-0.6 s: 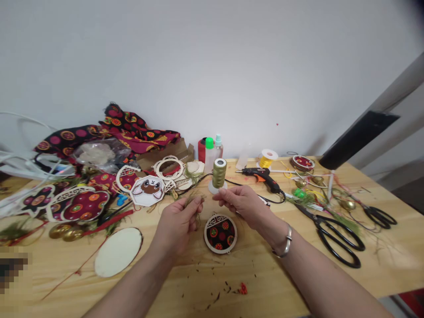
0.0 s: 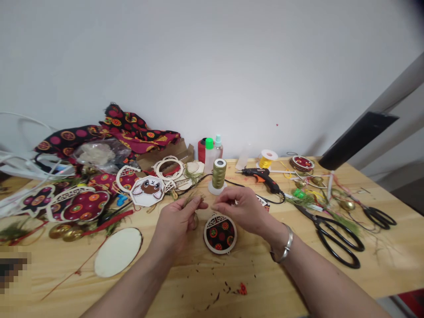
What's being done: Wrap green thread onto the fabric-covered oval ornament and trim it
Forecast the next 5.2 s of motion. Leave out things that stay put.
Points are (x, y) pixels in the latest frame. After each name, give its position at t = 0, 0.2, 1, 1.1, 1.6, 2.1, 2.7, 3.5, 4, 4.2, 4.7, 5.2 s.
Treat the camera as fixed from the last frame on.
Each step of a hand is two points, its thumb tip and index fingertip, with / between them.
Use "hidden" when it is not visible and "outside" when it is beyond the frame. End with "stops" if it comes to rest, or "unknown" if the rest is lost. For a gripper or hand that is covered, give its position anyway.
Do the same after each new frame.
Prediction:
bundle of green thread: (199, 206) (197, 206) (198, 204) (198, 204) (198, 204) (200, 205) (207, 203) (210, 199) (207, 216) (207, 216) (213, 206) (215, 215)
left hand: (204, 195)/(203, 204) (203, 196)/(205, 203) (211, 201)/(209, 212) (211, 201)/(206, 214) (210, 199)/(206, 211) (213, 203)/(210, 213) (211, 200)/(216, 207) (192, 191)/(198, 191) (175, 185)/(164, 178) (183, 187)/(185, 182) (211, 206)/(220, 198) (213, 208)/(220, 208)
right hand: (214, 209)/(214, 214) (212, 259)/(215, 267) (213, 204)/(214, 209) (212, 204)/(214, 209) (217, 193)/(214, 195) (210, 207)/(209, 203) (214, 200)/(214, 207) (228, 186)/(229, 193) (232, 183)/(233, 191) (229, 187)/(228, 195) (218, 198)/(217, 205) (220, 197)/(219, 205)

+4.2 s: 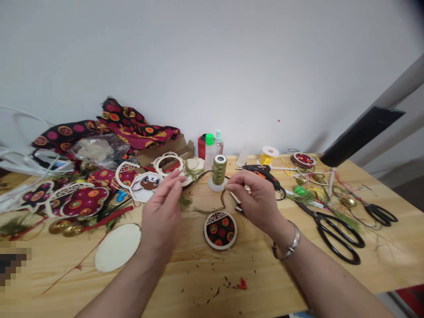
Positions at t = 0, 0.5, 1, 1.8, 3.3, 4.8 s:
bundle of green thread: (207, 212) (213, 202) (215, 211) (205, 191) (192, 185) (204, 197)
left hand: (183, 183)/(184, 178) (211, 202)/(220, 194) (213, 204)/(220, 205) (204, 198)/(209, 194) (164, 178)/(165, 173) (212, 197)/(206, 208)
right hand: (229, 183)/(228, 191) (218, 194)/(217, 201) (220, 193)/(218, 201) (212, 196)/(199, 191) (224, 189)/(223, 198) (215, 205)/(219, 213)

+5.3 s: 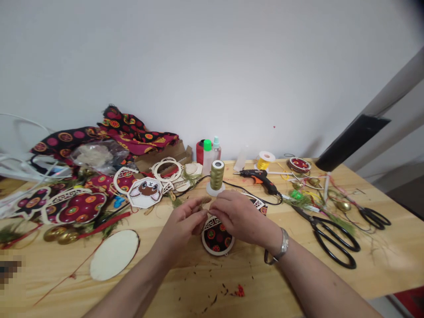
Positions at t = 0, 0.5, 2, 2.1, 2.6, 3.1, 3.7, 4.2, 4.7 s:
left hand: (210, 209)/(212, 203) (208, 208)/(212, 211) (211, 209)/(208, 219) (210, 208)/(209, 218) (210, 206)/(212, 209) (209, 205)/(207, 209) (206, 202)/(201, 208) stops
right hand: (213, 210)/(215, 216) (211, 211)/(214, 216) (212, 209)/(209, 209) (213, 207)/(210, 207) (215, 204)/(212, 204) (226, 192)/(222, 188) (323, 231)/(318, 232) unknown

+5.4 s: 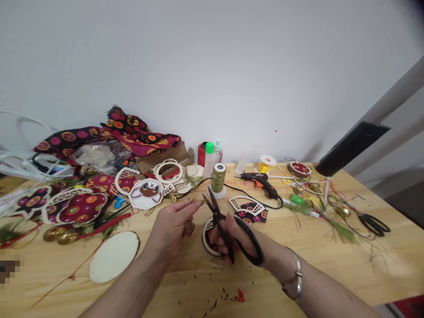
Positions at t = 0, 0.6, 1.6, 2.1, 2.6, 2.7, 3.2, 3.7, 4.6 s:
bundle of green thread: (197, 202) (200, 203) (199, 204) (194, 208) (196, 208) (198, 206) (201, 205) (206, 208) (211, 208)
large black scissors: (225, 226) (228, 228) (227, 227) (261, 258) (325, 237) stops
left hand: (204, 200)/(201, 206) (206, 204)/(203, 209) (207, 204)/(203, 209) (200, 199)/(195, 207) (203, 201)/(198, 207) (204, 201)/(200, 207) (209, 205)/(207, 211) (213, 208)/(211, 217) (203, 202)/(214, 205)
right hand: (227, 214)/(212, 245) (225, 221)/(218, 249) (222, 218)/(225, 246) (256, 272)/(272, 265) (331, 237)/(343, 249) (318, 224)/(327, 236) (211, 218)/(209, 195) (212, 213)/(209, 205) (224, 201)/(222, 208)

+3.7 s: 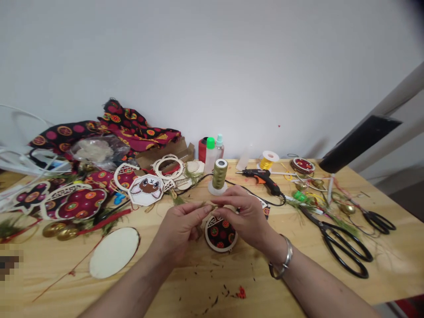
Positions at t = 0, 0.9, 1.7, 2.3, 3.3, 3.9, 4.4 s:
left hand: (214, 205)/(212, 214) (204, 199)/(215, 202) (198, 199)/(213, 199) (195, 191)/(216, 199) (197, 191)/(222, 204) (202, 195)/(226, 208) (198, 193)/(221, 202)
right hand: (214, 210)/(210, 202) (226, 197)/(224, 204) (230, 193)/(229, 200) (229, 195)/(228, 201) (221, 209)/(218, 213) (214, 216)/(215, 220) (222, 202)/(220, 208)

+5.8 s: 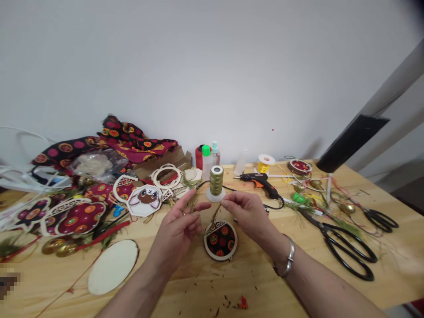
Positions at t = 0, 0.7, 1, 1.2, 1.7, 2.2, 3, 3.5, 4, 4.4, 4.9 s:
bundle of green thread: (214, 215) (208, 230) (208, 232) (210, 264) (206, 257) (198, 245) (209, 221) (215, 228) (197, 268) (199, 247) (214, 230)
left hand: (203, 212)/(194, 189) (200, 209)/(198, 188) (196, 204)/(199, 193) (205, 213)/(206, 202) (206, 215)/(206, 204) (192, 203)/(195, 190) (189, 202)/(198, 194) (179, 209)/(186, 200) (166, 206)/(171, 195) (172, 201)/(177, 186) (197, 214)/(205, 207)
right hand: (221, 202)/(222, 209) (216, 220)/(214, 229) (217, 224)/(216, 229) (226, 257)/(224, 260) (229, 255)/(227, 258) (215, 236)/(214, 241) (228, 201)/(230, 207) (224, 203)/(227, 209) (207, 262)/(217, 264) (212, 232)/(217, 236) (222, 214)/(225, 217)

